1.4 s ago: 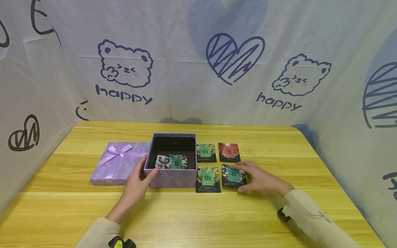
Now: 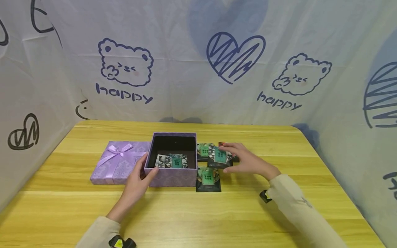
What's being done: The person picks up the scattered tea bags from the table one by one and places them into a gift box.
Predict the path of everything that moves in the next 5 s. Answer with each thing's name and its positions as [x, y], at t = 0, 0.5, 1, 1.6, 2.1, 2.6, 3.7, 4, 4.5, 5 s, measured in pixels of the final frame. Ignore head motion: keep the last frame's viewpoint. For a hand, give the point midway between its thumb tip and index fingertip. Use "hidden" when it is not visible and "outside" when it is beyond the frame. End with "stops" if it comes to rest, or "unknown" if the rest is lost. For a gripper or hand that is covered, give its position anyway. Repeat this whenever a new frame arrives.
black tea bag with teal label: [220, 157] [213, 150] [203, 145] [190, 143] [182, 146] [175, 145] [173, 161] [178, 161] stops
right hand: [219, 157] [212, 151] [203, 145] [190, 143] [182, 146] [176, 145] [169, 147] [170, 147] [179, 139] [199, 132]

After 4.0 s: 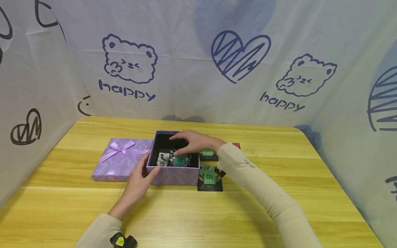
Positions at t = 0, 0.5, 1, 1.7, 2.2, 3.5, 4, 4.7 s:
right hand: [172, 145] [182, 137] [202, 131] [220, 143] [225, 147] [227, 148] [225, 147] [222, 147]

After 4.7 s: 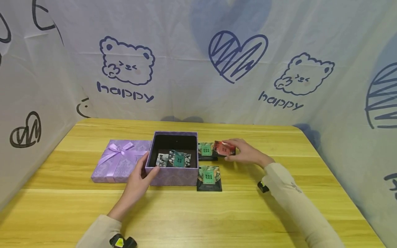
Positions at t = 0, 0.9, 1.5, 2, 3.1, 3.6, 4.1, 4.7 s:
red and black tea bag: [224, 149] [218, 141] [212, 138] [202, 138] [178, 143] [175, 146] [174, 158] [175, 159]
right hand: [221, 148] [216, 141] [211, 138] [201, 138] [178, 141] stops

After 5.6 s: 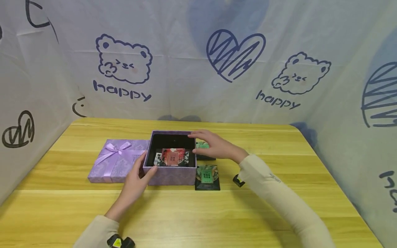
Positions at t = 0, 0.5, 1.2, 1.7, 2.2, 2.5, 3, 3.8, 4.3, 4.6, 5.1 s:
black tea bag with green label: [207, 178] [207, 178] [207, 178] [207, 178] [207, 178] [207, 178] [208, 177] [210, 172] [213, 163] [215, 160] [216, 154]
right hand: [190, 142] [198, 149] [209, 162] [210, 170] [209, 176] [209, 176] [208, 176] [210, 170] [214, 163] [216, 160] [217, 153]

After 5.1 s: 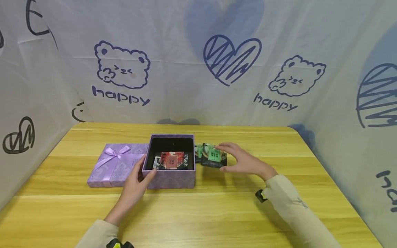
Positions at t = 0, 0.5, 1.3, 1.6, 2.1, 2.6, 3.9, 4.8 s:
black tea bag with green label: [214, 156] [211, 152] [197, 145] [192, 145] [181, 147] [173, 148] [170, 162] [170, 162]
right hand: [215, 156] [213, 152] [200, 146] [195, 144] [184, 146] [177, 147] [170, 147] [184, 135]

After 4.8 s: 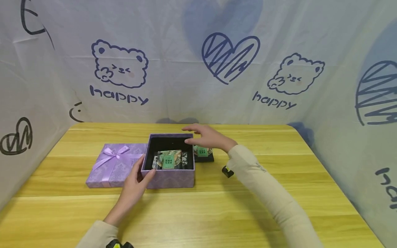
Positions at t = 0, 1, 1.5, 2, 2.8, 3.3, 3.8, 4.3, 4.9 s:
right hand: [183, 135] [201, 143] [202, 150] [203, 152] [204, 151] [206, 149] [207, 148] [208, 150] [206, 147]

